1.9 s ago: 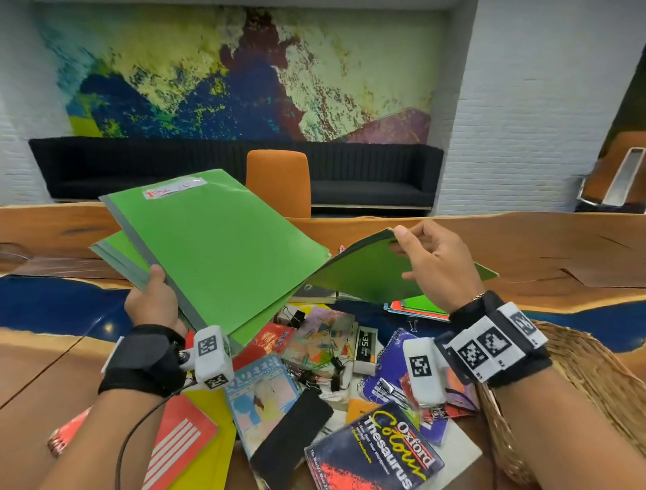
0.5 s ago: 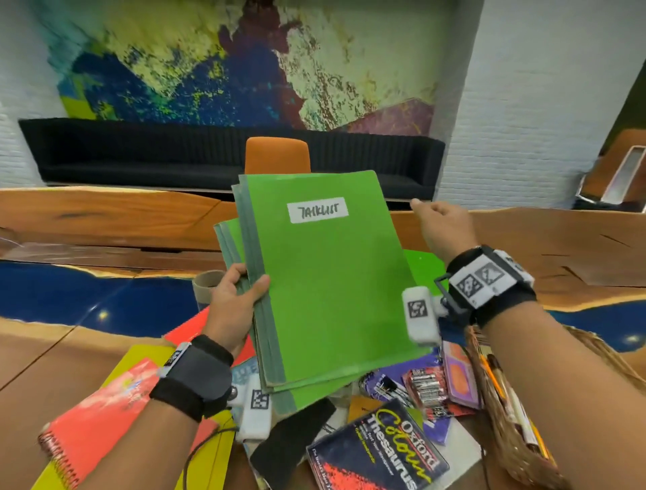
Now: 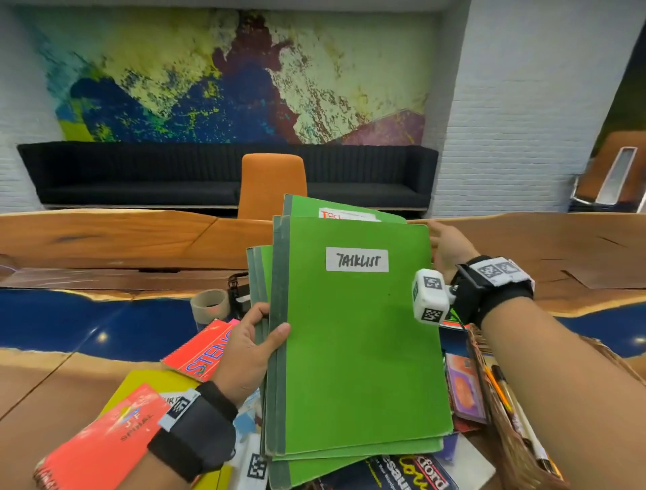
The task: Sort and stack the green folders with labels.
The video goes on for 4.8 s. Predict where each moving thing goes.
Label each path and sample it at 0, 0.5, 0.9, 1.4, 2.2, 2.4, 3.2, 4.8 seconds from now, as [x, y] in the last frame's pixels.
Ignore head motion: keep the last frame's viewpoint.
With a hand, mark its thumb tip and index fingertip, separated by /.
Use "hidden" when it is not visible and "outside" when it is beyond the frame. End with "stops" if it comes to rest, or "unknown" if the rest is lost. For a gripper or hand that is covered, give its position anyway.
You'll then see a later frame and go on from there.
green folder with red-lettered label: [348, 214] [352, 216] [458, 234] [454, 231] [351, 231] [333, 205] [323, 255] [446, 290]
green folder with black-lettered label: [355, 333] [347, 347] [298, 315] [290, 308] hidden hidden hidden hidden
stack of green folders: [262, 278] [253, 281] [279, 430] [282, 409] [247, 241] [232, 230] [233, 250] [403, 268]
left hand: [288, 325]/[285, 313] [276, 333]/[279, 315] [223, 316]/[207, 277] [221, 300]/[237, 285] [292, 292]/[227, 245] [274, 283]/[250, 248] [268, 296]/[261, 271] [422, 286]/[415, 289]
right hand: [419, 223]/[402, 239] [422, 240]/[413, 245] [560, 148]/[542, 150] [561, 135]/[543, 144] [397, 257]/[402, 240] [389, 248]/[391, 225] [375, 290]/[381, 266] [479, 303]/[482, 302]

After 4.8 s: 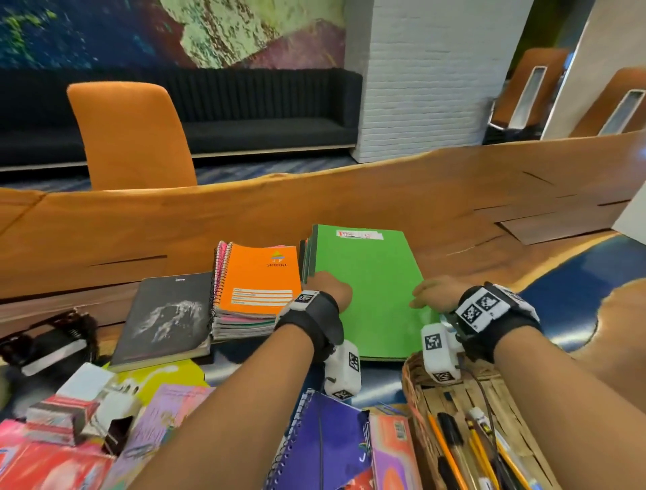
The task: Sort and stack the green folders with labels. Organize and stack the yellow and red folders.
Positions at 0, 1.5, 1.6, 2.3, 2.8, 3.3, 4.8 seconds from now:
green folder with red-lettered label: [368, 288] [352, 315] stops
red spiral notebook: hidden outside outside outside outside [170, 429] [158, 431]
right hand: [412, 305]/[416, 297] outside outside outside outside [216, 383]/[197, 430] [436, 267]/[437, 270]

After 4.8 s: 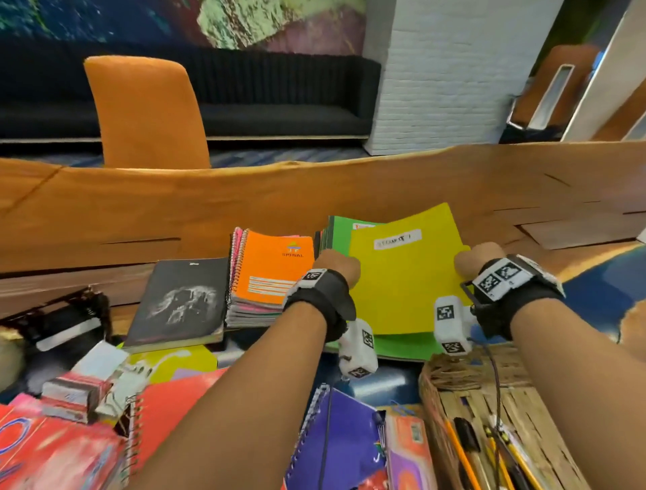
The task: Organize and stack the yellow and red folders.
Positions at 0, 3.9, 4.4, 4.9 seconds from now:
green folder with red-lettered label: [345, 234] hidden [155, 208] [230, 252]
stack of green folders: hidden hidden [243, 201] [329, 288]
yellow Security folder: [406, 273] [344, 214] [354, 229] [421, 318]
right hand: [458, 268]/[461, 271] [459, 211]/[446, 202] [422, 192]/[416, 189] [434, 219]/[408, 210]

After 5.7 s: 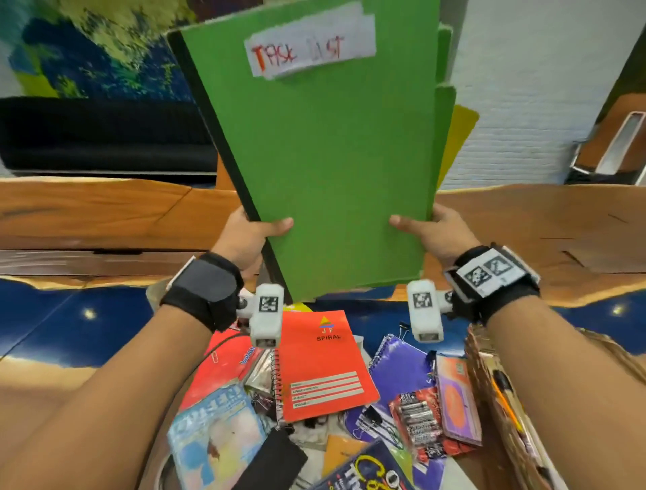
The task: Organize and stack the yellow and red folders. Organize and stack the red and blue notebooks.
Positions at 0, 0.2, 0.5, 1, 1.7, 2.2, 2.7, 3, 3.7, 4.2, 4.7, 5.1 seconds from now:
green folder with red-lettered label: [328, 152] [332, 190] [353, 217] [371, 193] [445, 260] [436, 273] stops
stack of green folders: [442, 126] [432, 170] [268, 208] [454, 174] hidden hidden hidden hidden hidden hidden hidden hidden
yellow Security folder: [456, 136] [445, 177] hidden hidden hidden hidden hidden hidden hidden hidden hidden hidden
red spiral notebook: [323, 364] [323, 364] [323, 364] [323, 364] [323, 364] [323, 364] [309, 363] [310, 360] [291, 264] [348, 260] stops
left hand: [290, 226]/[287, 206] [293, 250]/[283, 229] [316, 262]/[295, 237] [325, 241]/[313, 225] [408, 258]/[399, 250] [335, 232]/[334, 228] [275, 358]/[264, 360] [278, 362]/[269, 364] [258, 261]/[266, 268] [328, 271]/[319, 274] [390, 341]/[375, 336] [386, 349]/[376, 342]
right hand: [390, 217]/[397, 203] [387, 254]/[389, 236] [384, 269]/[391, 248] [407, 258]/[415, 239] [489, 277]/[487, 277] [365, 235]/[373, 242] [326, 353]/[351, 354] [334, 353]/[344, 355] [312, 263]/[316, 258] [368, 270]/[372, 279] [394, 311]/[398, 317] [396, 341]/[401, 348]

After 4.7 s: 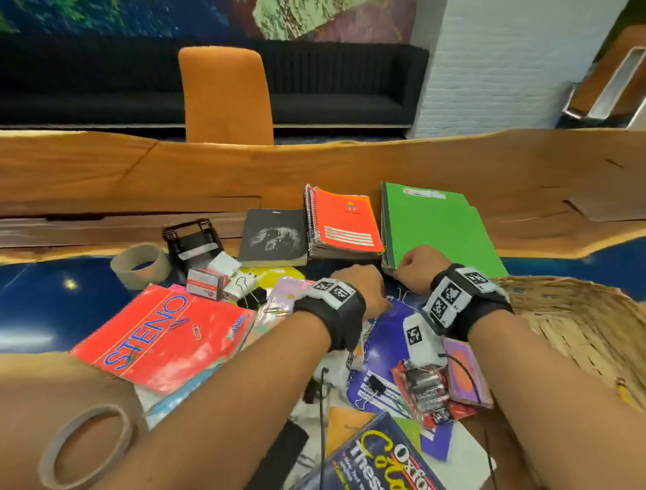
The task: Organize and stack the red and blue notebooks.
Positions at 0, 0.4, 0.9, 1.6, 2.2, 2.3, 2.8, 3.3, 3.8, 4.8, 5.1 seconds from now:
blue spiral notebook: [392, 354] [386, 351] [389, 320] [368, 252] [332, 198] [340, 197] [355, 220] [318, 212] stops
red Steno pad: [167, 336] [167, 336] [167, 336] [167, 336] [167, 336] [167, 336] [167, 336] [167, 336] [182, 337] [267, 202] [341, 200]
left hand: [394, 306]/[377, 302] [390, 315]/[379, 309] [377, 279]/[381, 276] [338, 200]/[343, 195] [288, 167]/[286, 163] [299, 165]/[299, 165] [290, 199]/[291, 201] [234, 259]/[235, 252] [140, 329]/[118, 326] [234, 180]/[230, 178] [302, 199]/[310, 199]
right hand: [397, 273]/[401, 280] [400, 306]/[407, 314] [413, 264]/[437, 256] [424, 202]/[405, 225] [377, 198]/[375, 211] [370, 215]/[374, 206] [360, 218]/[369, 215] [267, 283]/[287, 282] [217, 341]/[230, 313] [307, 183]/[304, 181] [367, 207]/[375, 192]

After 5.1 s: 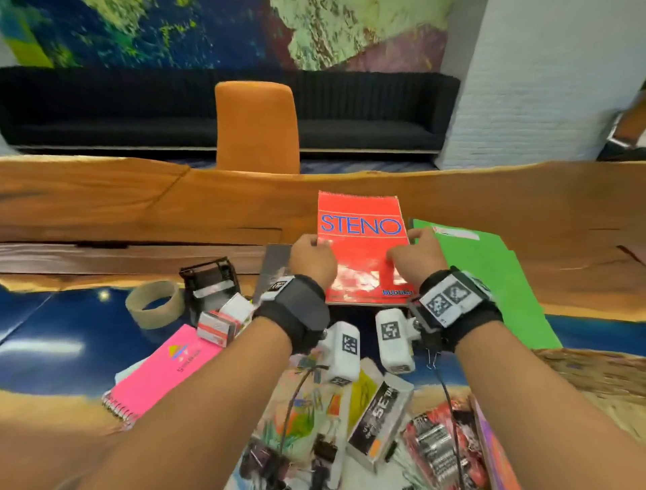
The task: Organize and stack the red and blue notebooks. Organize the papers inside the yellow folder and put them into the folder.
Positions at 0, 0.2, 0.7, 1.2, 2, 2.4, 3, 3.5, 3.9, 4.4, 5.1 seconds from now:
red Steno pad: [363, 248] [380, 248] [386, 269] [386, 269] [386, 269] [386, 269] [386, 269] [386, 269] [386, 269] [386, 269] hidden
yellow H.R. folder: [295, 321] [295, 321] [295, 321] [295, 321] [295, 321] [288, 323] [281, 317] [265, 306] [265, 296] [261, 280] [332, 255]
left hand: [321, 243]/[330, 243] [349, 244]/[350, 252] [283, 283]/[286, 292] [222, 311]/[215, 314] [261, 315]/[248, 310] [255, 300]/[242, 302] [258, 301]/[249, 300] [247, 276]/[242, 278] [259, 276]/[240, 279] [236, 241]/[210, 249] [219, 289]/[220, 273]
right hand: [391, 254]/[401, 238] [393, 255]/[400, 245] [320, 308]/[332, 322] [292, 318]/[300, 326] [291, 317]/[317, 306] [311, 310]/[325, 305] [288, 299]/[297, 311] [282, 309]/[285, 303] [282, 280]/[280, 280] [291, 245]/[289, 242] [380, 288]/[375, 271]

